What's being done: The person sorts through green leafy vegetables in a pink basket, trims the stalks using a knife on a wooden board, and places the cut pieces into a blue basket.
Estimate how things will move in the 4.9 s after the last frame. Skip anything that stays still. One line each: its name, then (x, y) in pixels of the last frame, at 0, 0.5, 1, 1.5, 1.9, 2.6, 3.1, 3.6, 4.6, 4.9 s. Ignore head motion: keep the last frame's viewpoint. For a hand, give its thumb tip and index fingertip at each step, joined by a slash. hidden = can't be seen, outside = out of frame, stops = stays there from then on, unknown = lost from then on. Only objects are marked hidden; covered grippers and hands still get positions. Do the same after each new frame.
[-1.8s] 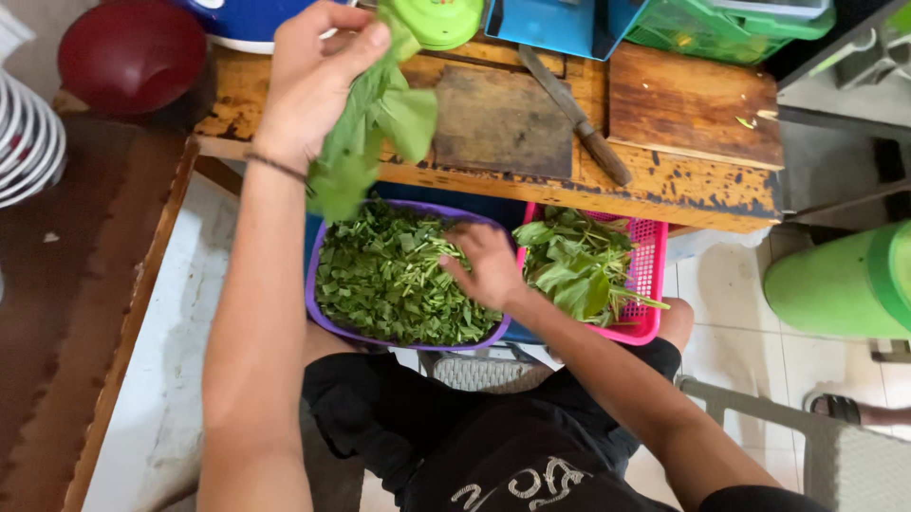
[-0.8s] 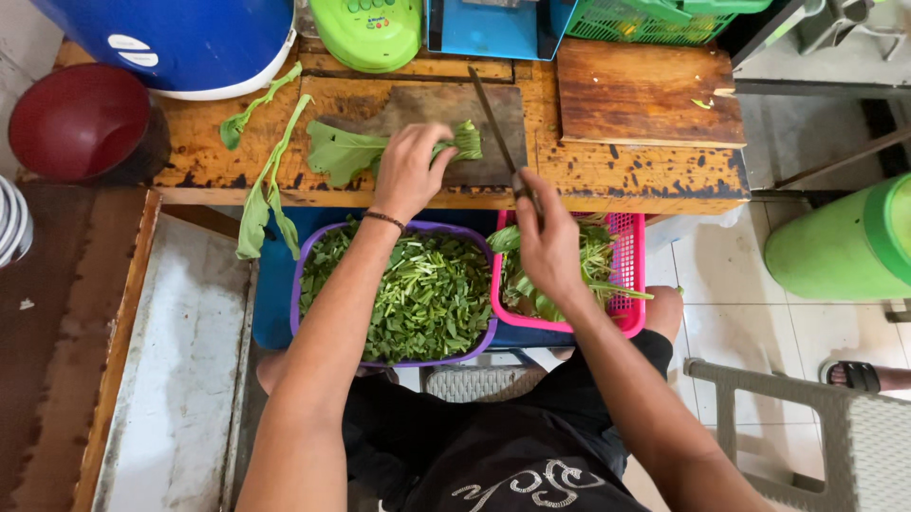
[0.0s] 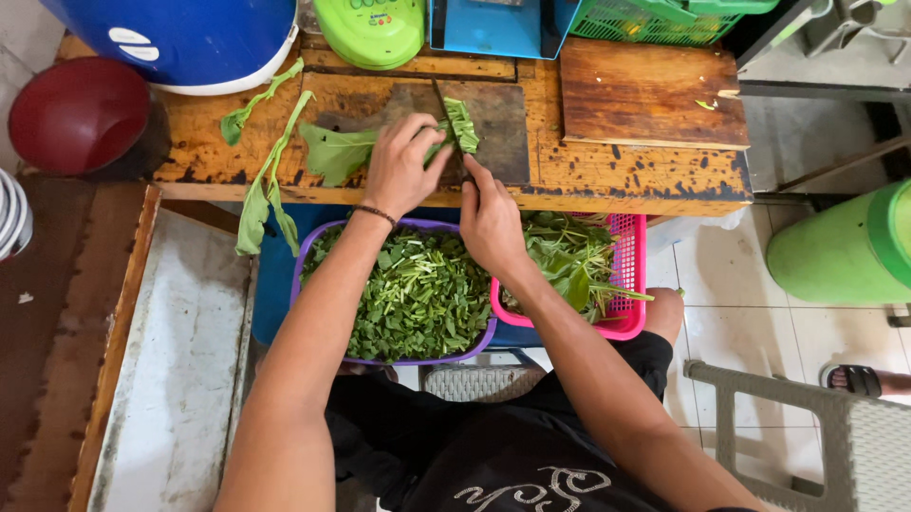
knife with wooden handle: (455, 142) (464, 158) (445, 159) (466, 188) (464, 183) (459, 194) (435, 185) (441, 187) (426, 156) (443, 155)
bunch of leafy greens: (387, 144) (395, 145) (392, 145) (400, 146) (413, 145) (417, 141) (419, 142) (423, 140) (444, 128) (455, 125)
left hand: (447, 149)/(441, 140) (437, 151)/(427, 140) (429, 152)/(428, 149) (430, 151)/(426, 145) (429, 147)/(421, 147) (415, 150)/(416, 143) (408, 153)/(410, 152) (414, 149)/(417, 146) (405, 152)/(406, 149) (415, 144)/(415, 145)
right hand: (468, 186)/(465, 156) (481, 200)/(480, 167) (463, 205)/(460, 173) (485, 240)/(482, 207) (484, 242)/(480, 209) (486, 245)/(480, 214) (462, 236)/(455, 203) (465, 223)/(459, 194) (451, 205)/(444, 174) (467, 212)/(461, 178)

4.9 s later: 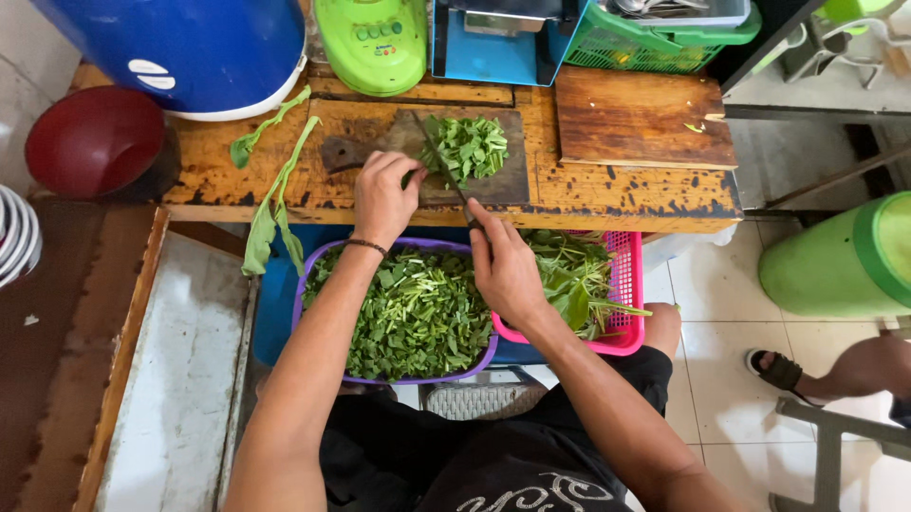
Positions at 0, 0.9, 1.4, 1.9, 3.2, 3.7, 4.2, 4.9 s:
knife with wooden handle: (453, 182) (448, 194) (473, 233) (456, 218) (468, 240) (454, 231) (447, 218) (495, 222)
left hand: (420, 169)/(420, 170) (416, 174)/(415, 172) (419, 175)/(420, 170) (411, 179)/(407, 177) (401, 180)/(401, 178) (403, 184)/(396, 177) (401, 185)/(398, 179) (403, 168)/(405, 152)
right hand: (472, 234)/(467, 202) (466, 239)/(460, 208) (490, 279)/(481, 251) (482, 269)/(474, 235) (500, 295)/(488, 264) (474, 279)/(465, 249) (472, 264)/(462, 235) (539, 274)/(526, 243)

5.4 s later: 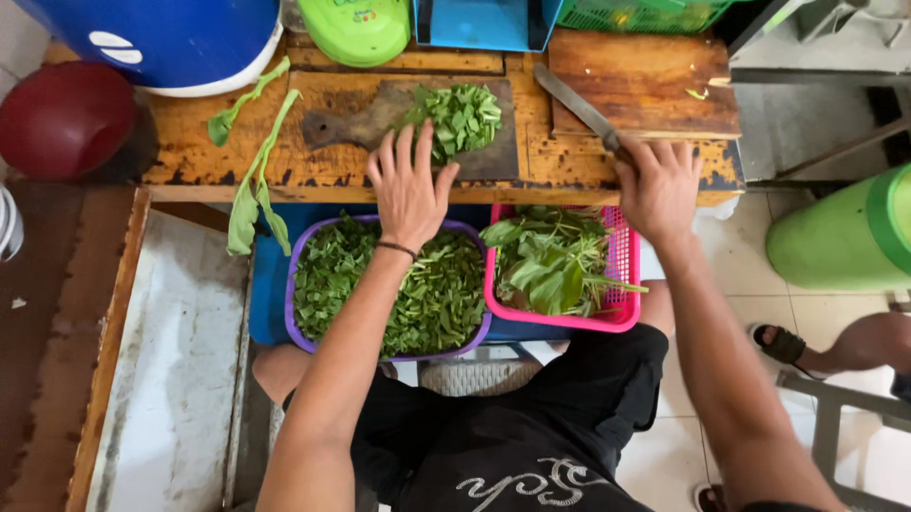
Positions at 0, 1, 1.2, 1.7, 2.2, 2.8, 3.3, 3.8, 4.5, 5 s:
knife with wooden handle: (598, 125) (597, 97) stops
bunch of leafy greens: (453, 121) (431, 120) (404, 123) (386, 148) (376, 282) (376, 278) hidden hidden hidden hidden
bunch of pale-stalked leafy greens: (548, 267) (548, 267) (548, 267) (548, 267) (548, 267) (548, 267) (548, 267) (548, 267) (548, 267) (580, 258)
left hand: (456, 166)/(428, 126) (393, 126)/(366, 93) (346, 121)/(341, 94) (341, 133)/(343, 111) (349, 262)/(357, 249) (395, 294)/(372, 267) (384, 290)/(363, 269) (363, 227)/(352, 209) (375, 257)/(369, 242) (582, 283)/(584, 249)
right hand: (618, 170)/(621, 146) (443, 116)/(458, 66) (387, 153)/(402, 81) (383, 163)/(382, 138) (372, 291)/(366, 268) (394, 247)/(387, 238) (417, 190)/(404, 185) (400, 289)/(383, 279) (536, 277)/(528, 260) (611, 251)/(610, 245)

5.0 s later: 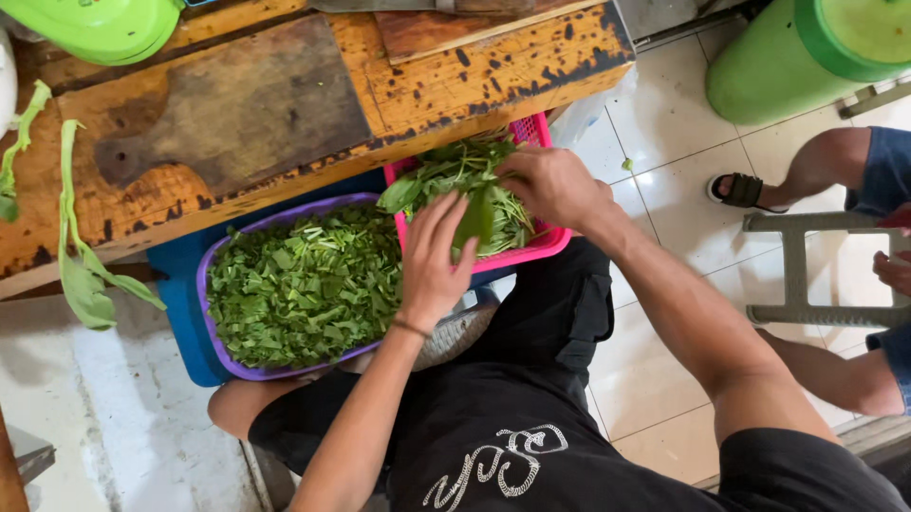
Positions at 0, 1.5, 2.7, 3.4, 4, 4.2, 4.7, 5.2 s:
bunch of pale-stalked leafy greens: (477, 202) (462, 200) (462, 172) (473, 148) (401, 152) (400, 168) (469, 179) (456, 171)
left hand: (477, 236)/(464, 200) (415, 306)/(435, 306) (491, 239)/(482, 198) (463, 140)/(449, 114) (369, 95)/(357, 44) (387, 124)/(384, 76) (489, 164)/(475, 148) (448, 131)/(439, 112)
right hand: (502, 187)/(500, 179) (511, 168)/(511, 153) (514, 174)/(500, 139) (506, 147)/(501, 108) (511, 171)/(507, 142) (516, 164)/(506, 138) (507, 156)/(504, 127) (511, 121)/(511, 95)

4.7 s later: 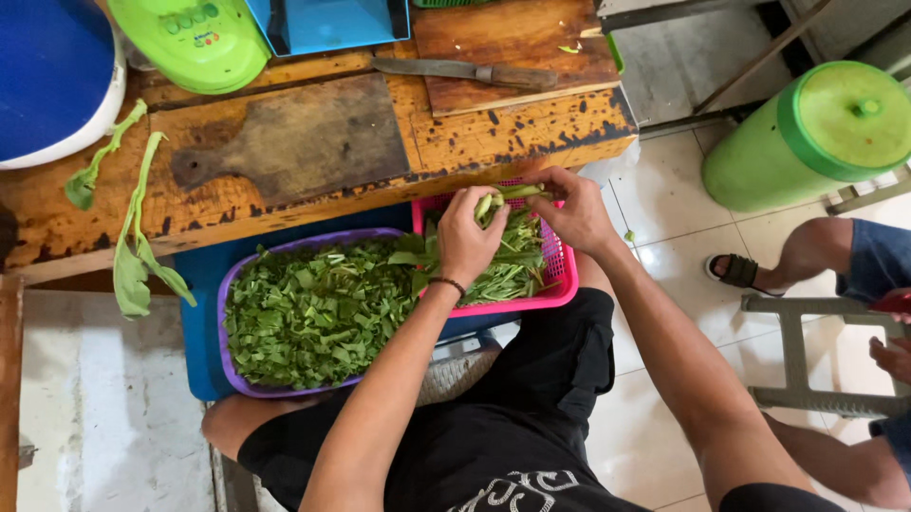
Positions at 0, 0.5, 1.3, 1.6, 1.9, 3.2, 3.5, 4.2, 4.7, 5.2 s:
bunch of pale-stalked leafy greens: (487, 220) (477, 211) (474, 213) (477, 239) (486, 235) (443, 195) (432, 202) (437, 208) (427, 207) (433, 198)
left hand: (506, 208)/(495, 193) (476, 172)/(471, 156) (467, 188)/(464, 154) (523, 244)/(545, 218) (547, 269)/(556, 244) (366, 78)/(391, 50) (376, 72)/(406, 46) (452, 129)/(433, 60) (439, 121)/(425, 55) (437, 130)/(471, 139)
right hand: (523, 203)/(522, 179) (528, 173)/(530, 153) (559, 191)/(570, 180) (571, 205)/(580, 198) (563, 195)/(571, 182) (494, 93)/(482, 50) (416, 122)/(422, 85) (470, 90)/(464, 73) (438, 121)/(429, 92) (462, 87)/(453, 70)

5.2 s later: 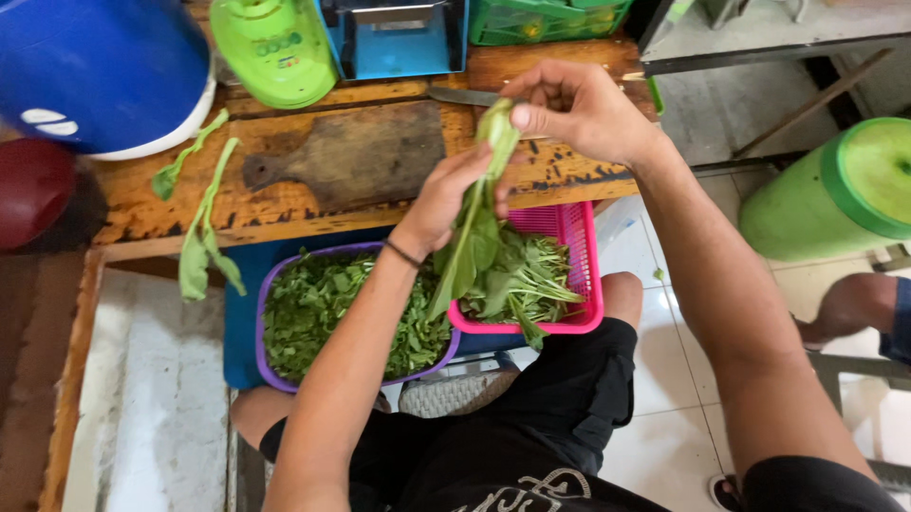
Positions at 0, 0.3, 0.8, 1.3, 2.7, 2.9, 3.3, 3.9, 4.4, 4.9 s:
knife with wooden handle: (481, 98) (481, 98) (481, 98) (481, 98) (795, 3) outside (832, 13) (788, 29) (784, 56) (807, 48)
bunch of pale-stalked leafy greens: (478, 210) (458, 206) (449, 184) (439, 148) (531, 107) (535, 105) (540, 108) (536, 111) (535, 114) (524, 114)
left hand: (489, 149)/(518, 160) (464, 146)/(490, 159) (500, 128)/(483, 151) (510, 132)/(481, 138) (611, 103)/(596, 85) (619, 100)/(602, 81) (619, 107)/(618, 82) (616, 105)/(611, 99) (613, 105)/(607, 97) (587, 98)/(589, 85)
right hand: (517, 113)/(509, 98) (672, 54)/(670, 73) (653, 132)/(641, 126) (596, 98)/(595, 85) (681, 132)/(688, 116) (692, 129)/(691, 122) (688, 170)/(701, 145) (666, 170)/(668, 147) (672, 191)/(671, 167) (681, 192)/(691, 165)

